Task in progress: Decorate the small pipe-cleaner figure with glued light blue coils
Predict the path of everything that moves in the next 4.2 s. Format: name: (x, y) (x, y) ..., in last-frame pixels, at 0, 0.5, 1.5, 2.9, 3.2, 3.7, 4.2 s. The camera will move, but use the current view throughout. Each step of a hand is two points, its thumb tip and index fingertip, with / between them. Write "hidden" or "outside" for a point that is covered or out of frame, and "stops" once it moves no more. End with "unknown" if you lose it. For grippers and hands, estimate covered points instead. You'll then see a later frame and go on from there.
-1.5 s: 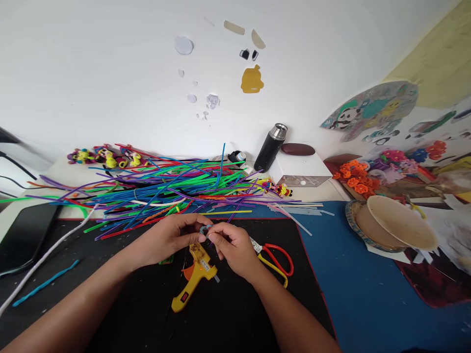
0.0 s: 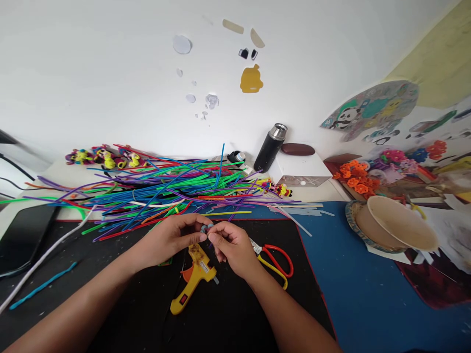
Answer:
right hand: (208, 233)/(209, 237) (219, 222)/(219, 225) (216, 229)/(217, 233) (213, 230)/(215, 234) (212, 228)/(213, 231) (213, 225)/(215, 228) (207, 230)/(209, 232)

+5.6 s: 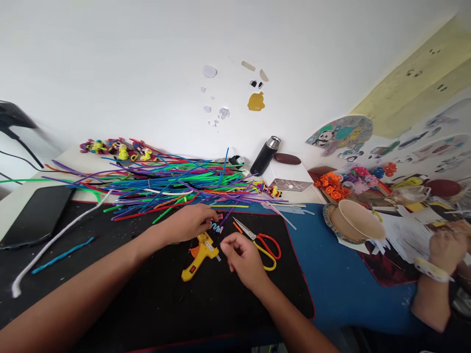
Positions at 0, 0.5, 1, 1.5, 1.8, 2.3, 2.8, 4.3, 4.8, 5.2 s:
light blue pipe-cleaner coil: (217, 227) (217, 227) (217, 227) (217, 227) (217, 227) (217, 227) (217, 227) (219, 229) (208, 213) (206, 203)
yellow hot glue gun: (202, 253) (204, 246) (203, 236) (228, 248) (237, 246) (238, 247) (238, 246) (237, 247) (234, 231) (231, 196)
left hand: (212, 222)/(218, 222) (197, 267)/(190, 264) (196, 255)/(186, 263) (219, 268)/(211, 278) (211, 268)/(209, 269) (197, 246)/(201, 238) (197, 249)/(202, 241) (215, 225)/(212, 226) (208, 207)/(203, 210) (206, 197)/(201, 202)
right hand: (222, 241)/(222, 248) (201, 276)/(204, 281) (202, 273)/(203, 278) (218, 255)/(207, 254) (229, 244)/(215, 246) (232, 246)/(217, 248) (232, 246)/(217, 249) (231, 247)/(217, 250) (226, 230)/(212, 236) (222, 193)/(215, 197)

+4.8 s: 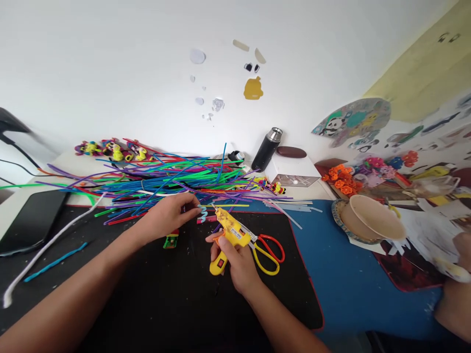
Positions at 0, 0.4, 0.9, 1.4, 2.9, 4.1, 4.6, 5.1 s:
light blue pipe-cleaner coil: (202, 215) (200, 204) (202, 211) (203, 216) (215, 213) (190, 186) (194, 190) (195, 192)
yellow hot glue gun: (230, 235) (228, 195) (219, 207) (220, 208) (230, 204) (223, 207) (222, 210) (222, 212)
left hand: (202, 209)/(198, 212) (199, 199)/(196, 203) (200, 204)/(197, 208) (205, 210)/(200, 213) (215, 220)/(212, 213) (190, 191)/(185, 191) (192, 195)/(189, 196) (195, 197)/(191, 198)
right hand: (220, 236)/(207, 240) (217, 194)/(211, 197) (206, 209)/(208, 216) (205, 211)/(210, 220) (217, 206)/(216, 205) (213, 209)/(203, 213) (209, 211)/(206, 221) (209, 213)/(210, 226)

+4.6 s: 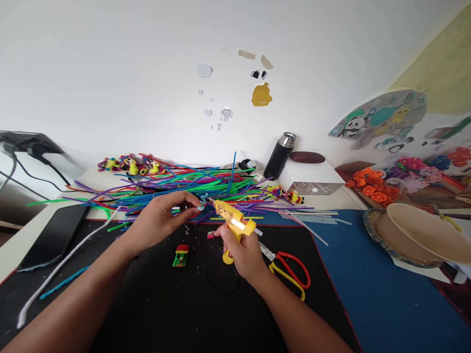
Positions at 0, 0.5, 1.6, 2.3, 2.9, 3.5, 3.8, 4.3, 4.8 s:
right hand: (219, 226)/(217, 236) (220, 228)/(221, 242) (220, 229)/(225, 246) stops

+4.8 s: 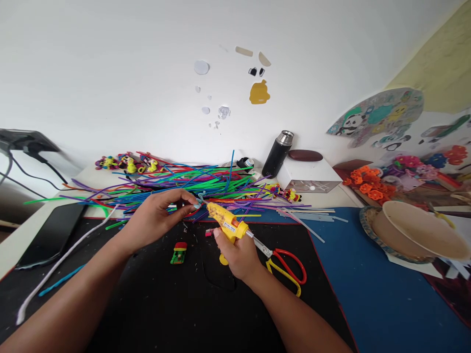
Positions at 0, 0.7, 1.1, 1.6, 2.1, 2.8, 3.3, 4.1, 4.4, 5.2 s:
right hand: (213, 231)/(222, 243) (212, 232)/(222, 244) (212, 232)/(220, 244) (216, 228)/(212, 237) (214, 229)/(214, 244) (212, 231)/(220, 245) stops

